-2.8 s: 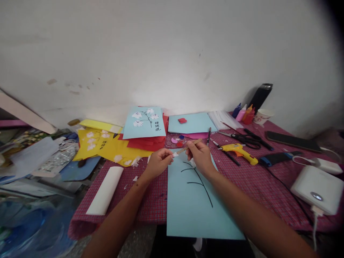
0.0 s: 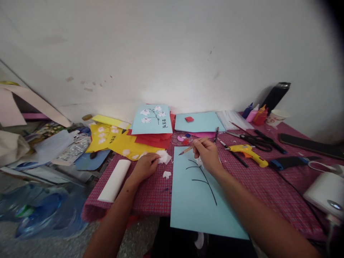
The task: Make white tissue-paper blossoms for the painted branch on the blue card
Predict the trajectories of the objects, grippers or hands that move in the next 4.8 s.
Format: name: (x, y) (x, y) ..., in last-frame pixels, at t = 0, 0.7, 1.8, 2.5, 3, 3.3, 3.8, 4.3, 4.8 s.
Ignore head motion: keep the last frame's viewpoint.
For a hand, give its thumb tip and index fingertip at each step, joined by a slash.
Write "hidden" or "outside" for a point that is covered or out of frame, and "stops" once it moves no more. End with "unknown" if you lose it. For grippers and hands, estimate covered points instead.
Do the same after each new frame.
white tissue-paper piece: hidden (161, 156) (177, 147) stops
left hand: (158, 160)/(162, 161) (161, 162)/(157, 164) (173, 147)/(172, 150) (175, 149)/(174, 151) (176, 153)/(175, 145) (175, 149)/(175, 146) (176, 150)/(174, 147) (177, 150)/(174, 146) (177, 152)/(176, 142)

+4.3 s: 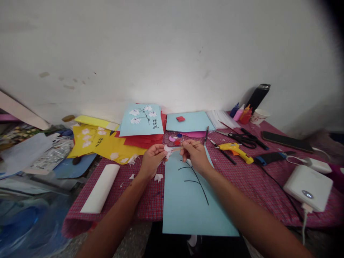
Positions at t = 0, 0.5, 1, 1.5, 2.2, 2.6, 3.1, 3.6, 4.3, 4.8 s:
thin wooden-handled brush: (184, 147) (183, 146) (182, 148) (182, 146) (182, 146) (183, 146) (183, 146) (183, 143) (183, 146) (190, 142)
white tissue-paper piece: (168, 150) (168, 151) (168, 152) (169, 154) (170, 155) (171, 154) (170, 156) (172, 155) (172, 159) (167, 156)
left hand: (168, 152)/(165, 147) (168, 154)/(167, 143) (169, 154)/(168, 146) (170, 156)/(171, 148) (171, 156)/(168, 152) (171, 157)/(172, 150) (171, 158)/(173, 153) (169, 152)/(171, 150) (173, 159)/(173, 158) (167, 157)/(168, 157)
right hand: (185, 142)/(183, 147) (184, 142)/(182, 145) (184, 142)/(182, 149) (182, 145)/(182, 150) (181, 145)/(181, 152) (182, 144)/(181, 148) (181, 144)/(183, 152) (183, 143)/(183, 148) (181, 146)/(180, 149) (190, 139)/(188, 142)

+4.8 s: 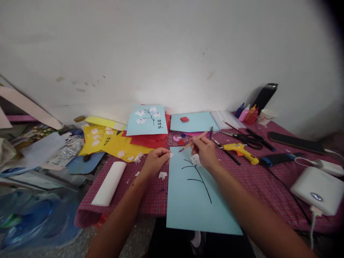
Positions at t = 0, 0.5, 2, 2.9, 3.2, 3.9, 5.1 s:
white tissue-paper piece: (171, 155) (169, 172) stops
white tissue-paper piece: hidden hidden (168, 144) (173, 147) (173, 146) (174, 147) (176, 149)
left hand: (171, 155)/(172, 156) (154, 166)/(157, 160) (164, 143)/(164, 145) (170, 145)/(170, 146) (173, 149)/(173, 144) (174, 148)/(174, 144) (176, 150)/(177, 147)

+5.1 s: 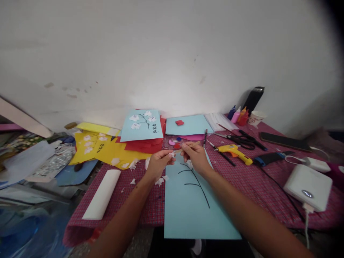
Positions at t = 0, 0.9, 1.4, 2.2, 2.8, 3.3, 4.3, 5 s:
thin wooden-handled brush: (185, 148) (185, 149) (186, 148) (187, 148) (193, 144) (187, 147) stops
white tissue-paper piece: (172, 154) (173, 153) (174, 154) (173, 154) (159, 174) stops
white tissue-paper piece: hidden hidden hidden hidden hidden hidden (155, 163) (166, 155)
left hand: (172, 154)/(173, 152) (172, 154)/(174, 152) (171, 155)/(172, 151) (171, 154)/(173, 149) (165, 155)/(166, 154) (148, 168)/(151, 163) (152, 165)/(152, 170) (163, 153)/(163, 153)
right hand: (184, 145)/(182, 149) (183, 147)/(182, 150) (182, 149)/(180, 149) (184, 146)/(182, 148) (190, 141)/(189, 145) (187, 142)/(187, 147) (186, 143)/(186, 148) (184, 147)/(183, 148)

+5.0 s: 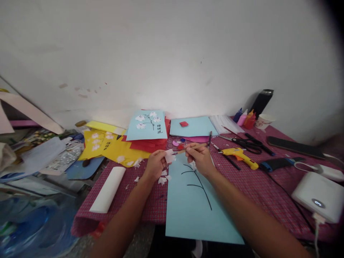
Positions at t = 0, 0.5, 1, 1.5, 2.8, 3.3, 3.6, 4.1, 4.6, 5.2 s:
white tissue-paper piece: (170, 156) (170, 158) (172, 155) (171, 155) (175, 158) stops
left hand: (167, 153)/(167, 153) (168, 154)/(166, 155) (171, 158)/(170, 151) (170, 157)/(169, 152) (175, 158)/(175, 157) stops
right hand: (188, 148)/(187, 149) (185, 150)/(183, 152) (187, 148)/(186, 150) (187, 148)/(186, 150) (185, 150)/(183, 150) (185, 150)/(184, 151) (184, 150)/(185, 154) stops

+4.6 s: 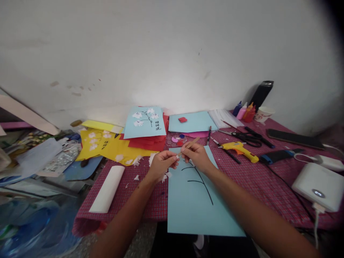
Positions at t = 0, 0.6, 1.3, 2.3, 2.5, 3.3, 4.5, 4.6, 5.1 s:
thin wooden-handled brush: (188, 147) (188, 144) (189, 145) (191, 144) (191, 144) (193, 142) (188, 145) stops
white tissue-paper piece: (177, 157) (177, 155) (177, 155) (169, 171) (169, 171) (169, 171) hidden hidden hidden
left hand: (177, 157)/(176, 156) (176, 155)/(175, 154) (177, 157)/(177, 152) (149, 164)/(153, 161) (151, 169)/(155, 164) (166, 152)/(164, 152) (171, 155)/(169, 151) (172, 156)/(170, 151) (172, 156)/(173, 150)
right hand: (182, 149)/(182, 151) (183, 147)/(182, 150) (184, 145)/(183, 150) (189, 141)/(189, 147) (189, 142)/(188, 147) (192, 139)/(190, 144) (186, 143)/(184, 147) stops

